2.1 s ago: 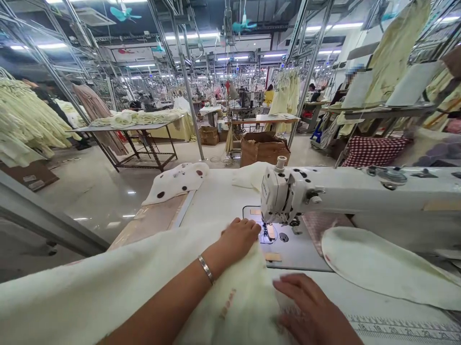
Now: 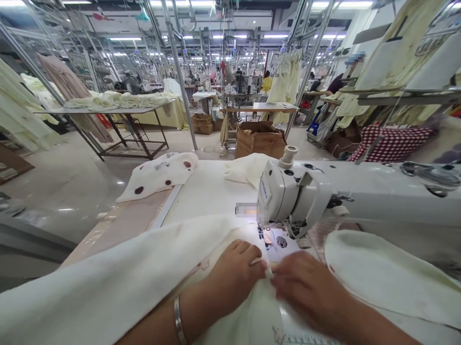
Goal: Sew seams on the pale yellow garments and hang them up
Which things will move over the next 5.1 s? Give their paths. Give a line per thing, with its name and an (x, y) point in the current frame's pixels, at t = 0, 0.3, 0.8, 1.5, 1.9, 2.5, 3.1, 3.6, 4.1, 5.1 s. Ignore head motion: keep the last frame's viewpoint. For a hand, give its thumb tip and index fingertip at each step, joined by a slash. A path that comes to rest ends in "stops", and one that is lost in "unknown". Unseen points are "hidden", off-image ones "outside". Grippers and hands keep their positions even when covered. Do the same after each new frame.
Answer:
pale yellow printed garment: (169, 273) (173, 268) (176, 254) (173, 236) (163, 242) (163, 251) (169, 254) (174, 250) (176, 243) (182, 237)
left hand: (264, 267)/(264, 267) (262, 257)/(261, 257) (258, 231)/(254, 234) (252, 214)/(254, 213) (253, 208)/(255, 210) (249, 230)/(253, 230) (263, 282)/(266, 269) (255, 273)/(261, 253) (257, 256)/(258, 246) (262, 250)/(258, 256)
right hand: (280, 278)/(271, 277) (274, 316)/(262, 309) (270, 271)/(259, 264) (273, 238)/(274, 234) (259, 275)/(259, 275) (264, 278)/(258, 279) (270, 272)/(268, 282) (268, 266)/(267, 273) (267, 261)/(264, 264) (287, 230)/(276, 240)

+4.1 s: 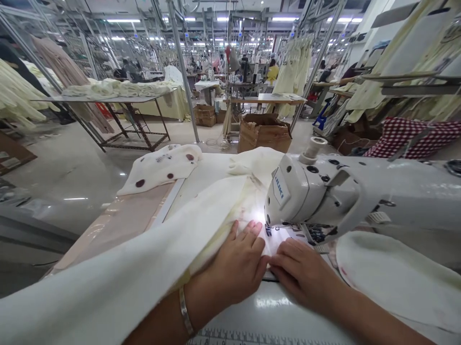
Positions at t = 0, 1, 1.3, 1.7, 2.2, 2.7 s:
pale yellow printed garment: (180, 241) (186, 235) (185, 235) (186, 228) (183, 259) (184, 253)
left hand: (266, 257)/(266, 246) (271, 251)/(266, 257) (272, 250)/(268, 256) (260, 226)/(260, 231) (262, 258)/(261, 256) (264, 263)/(269, 253)
right hand: (276, 263)/(272, 265) (297, 232)/(284, 241) (289, 244)/(286, 243) (287, 237)/(286, 233) (279, 277)/(270, 273) (274, 291)/(271, 291)

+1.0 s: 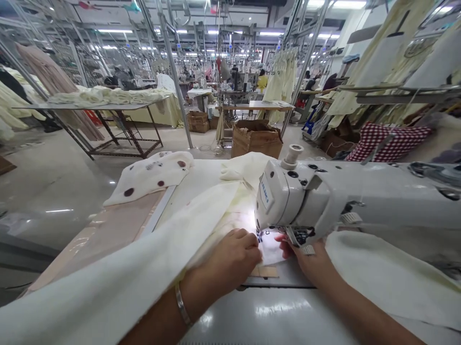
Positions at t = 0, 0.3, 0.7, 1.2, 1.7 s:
pale yellow printed garment: (176, 244) (175, 245) (176, 237) (173, 270) (174, 264)
left hand: (262, 257)/(258, 263) (263, 255)/(259, 261) (251, 231)/(251, 236) (254, 264)/(253, 262) (256, 269)/(261, 258)
right hand: (287, 235)/(276, 245) (280, 248)/(277, 247) (278, 241)/(278, 237) (270, 283)/(262, 279) (266, 298)/(264, 297)

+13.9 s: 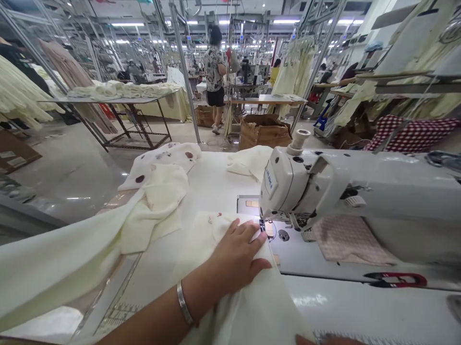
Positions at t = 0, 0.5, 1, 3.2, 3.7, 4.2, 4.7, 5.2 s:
pale yellow printed garment: (191, 259) (205, 277) (198, 265) (192, 256) (194, 253) (192, 257) (194, 260) (193, 233)
left hand: (270, 261)/(268, 235) (285, 316)/(278, 270) (273, 294)/(270, 254) (283, 273)/(268, 236) (280, 269)/(270, 237) (288, 317)/(278, 270) (282, 308)/(280, 272) (267, 266)/(269, 242)

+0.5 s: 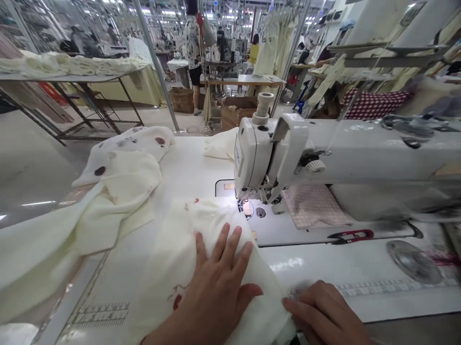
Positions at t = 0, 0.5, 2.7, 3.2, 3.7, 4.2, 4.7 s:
pale yellow printed garment: (180, 264) (172, 253) (166, 245) (168, 242) (166, 247) (168, 249) (165, 222)
left hand: (259, 284)/(254, 244) (248, 267)/(247, 231) (257, 247)/(245, 215) (254, 243)/(246, 215) (262, 284)/(253, 245) (256, 278)/(255, 246) (243, 243)/(245, 221)

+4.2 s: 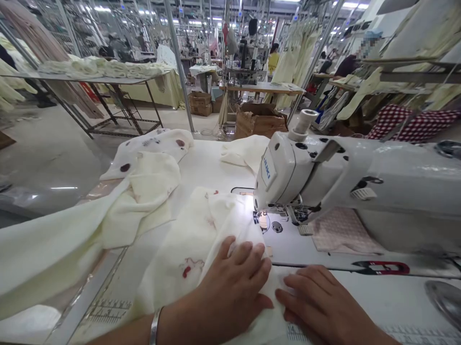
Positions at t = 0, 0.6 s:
pale yellow printed garment: (184, 254) (182, 226)
left hand: (273, 300)/(273, 264) (260, 259)/(262, 235)
right hand: (289, 301)/(280, 295) (276, 265)/(267, 266)

